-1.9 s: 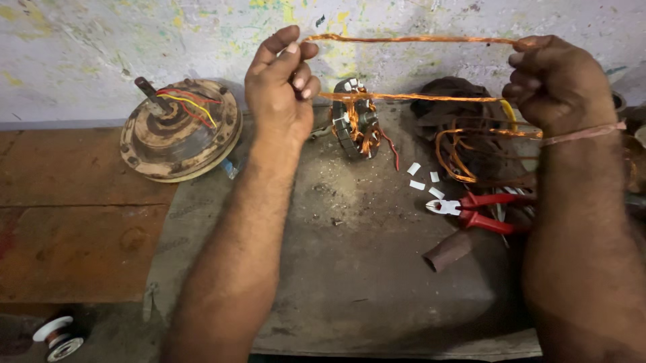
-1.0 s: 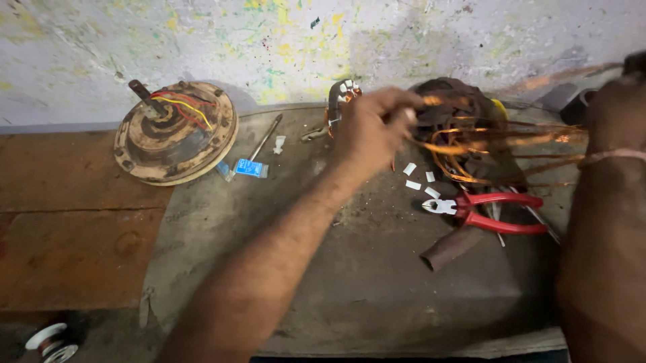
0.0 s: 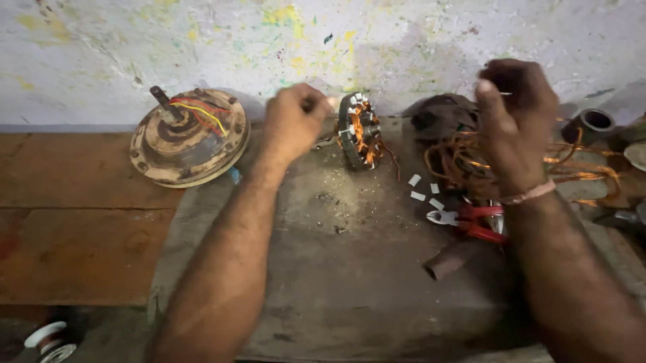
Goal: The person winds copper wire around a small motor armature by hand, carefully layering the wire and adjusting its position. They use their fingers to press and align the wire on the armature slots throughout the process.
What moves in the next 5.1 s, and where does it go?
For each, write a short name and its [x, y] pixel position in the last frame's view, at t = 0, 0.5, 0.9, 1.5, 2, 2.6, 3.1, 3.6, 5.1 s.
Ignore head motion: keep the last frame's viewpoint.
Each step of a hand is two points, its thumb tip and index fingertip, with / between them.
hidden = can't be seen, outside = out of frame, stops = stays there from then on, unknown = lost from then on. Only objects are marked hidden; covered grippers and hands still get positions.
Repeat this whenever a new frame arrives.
motor armature with copper windings: [359, 131] [354, 127] [375, 136] stops
left hand: [332, 102]/[326, 103] [355, 127]/[343, 121] [389, 149]/[371, 138] [386, 155]/[369, 138] [390, 160]/[371, 133] [394, 156]/[368, 115] [395, 152]/[376, 133] [391, 151]/[377, 137] [394, 152]/[378, 116]
right hand: [477, 81]/[483, 71] [383, 120]/[378, 83] [401, 121]/[377, 94] [393, 149]/[384, 92] [390, 145]/[385, 88] [397, 121]/[383, 100] [394, 119]/[380, 99] [399, 118]/[380, 100] [399, 122]/[399, 131]

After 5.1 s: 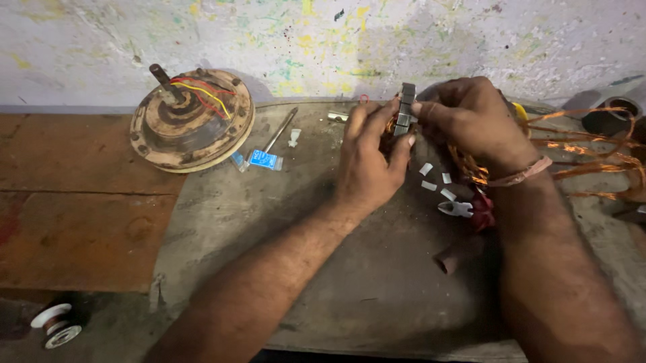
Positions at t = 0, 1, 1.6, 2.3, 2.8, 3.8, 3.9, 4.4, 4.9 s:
left hand: [411, 139]/[395, 99] [408, 131]/[389, 96] [406, 129]/[385, 95] [422, 140]/[402, 103] [422, 141]/[402, 102] [424, 141]/[399, 101] [423, 139]/[398, 100] stops
right hand: [417, 106]/[417, 116] [412, 104]/[415, 110] [415, 101]/[414, 105] [421, 102]/[429, 101] [421, 104]/[428, 101] [427, 99]/[422, 110] [427, 96]/[422, 110] [423, 105]/[424, 111] [419, 104]/[420, 111]

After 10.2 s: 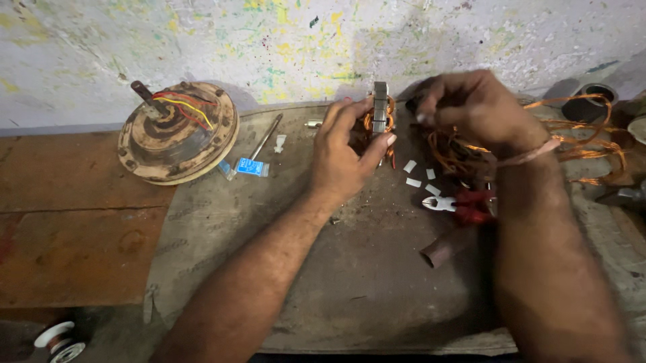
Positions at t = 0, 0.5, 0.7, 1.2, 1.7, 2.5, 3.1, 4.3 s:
motor armature with copper windings: [380, 117] [382, 117] [382, 117] [379, 115] [393, 114] [388, 119] [387, 116] [393, 118]
left hand: [391, 137]/[370, 99] [385, 131]/[369, 112] [383, 132]/[367, 113] [381, 134]/[368, 114] [378, 116]/[375, 112] [370, 115]/[367, 117] [371, 120]/[364, 120] [372, 119]/[372, 122]
right hand: [426, 120]/[422, 111] [382, 172]/[375, 68] [385, 169]/[375, 76] [371, 160]/[377, 68] [381, 170]/[387, 63] [381, 177]/[378, 71] [379, 175]/[379, 72] [384, 170]/[384, 69]

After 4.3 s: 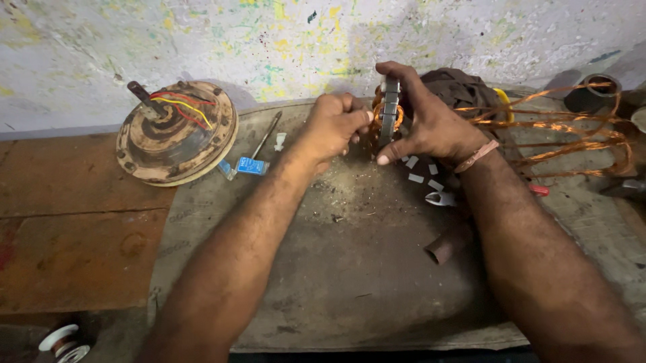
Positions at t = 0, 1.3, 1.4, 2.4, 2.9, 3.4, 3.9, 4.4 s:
left hand: [368, 116]/[368, 118] [374, 117]/[362, 110] [373, 116]/[362, 103] [370, 113]/[363, 108] [372, 111]/[368, 106] [372, 111]/[363, 84] [372, 112]/[367, 109] [370, 117]/[364, 112]

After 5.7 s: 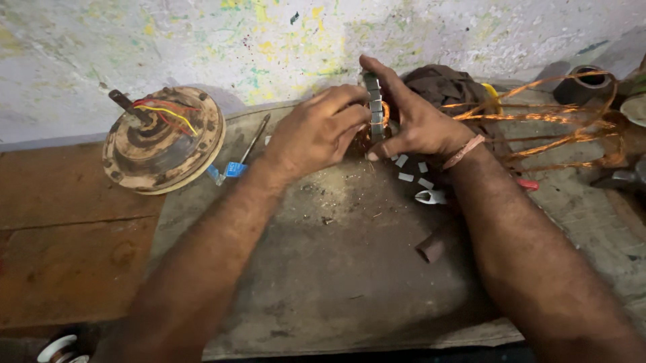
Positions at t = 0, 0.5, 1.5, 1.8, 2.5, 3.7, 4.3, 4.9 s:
left hand: [366, 130]/[370, 117] [352, 128]/[369, 113] [363, 126]/[376, 110] [361, 125]/[368, 111] [363, 132]/[364, 102] [373, 144]/[364, 58] [376, 148]/[361, 65] [376, 149]/[357, 67]
right hand: [374, 162]/[364, 56] [373, 163]/[366, 63] [372, 158]/[359, 76] [368, 158]/[371, 57] [369, 159]/[367, 67] [370, 161]/[372, 54] [376, 130]/[366, 95] [369, 96]/[375, 91]

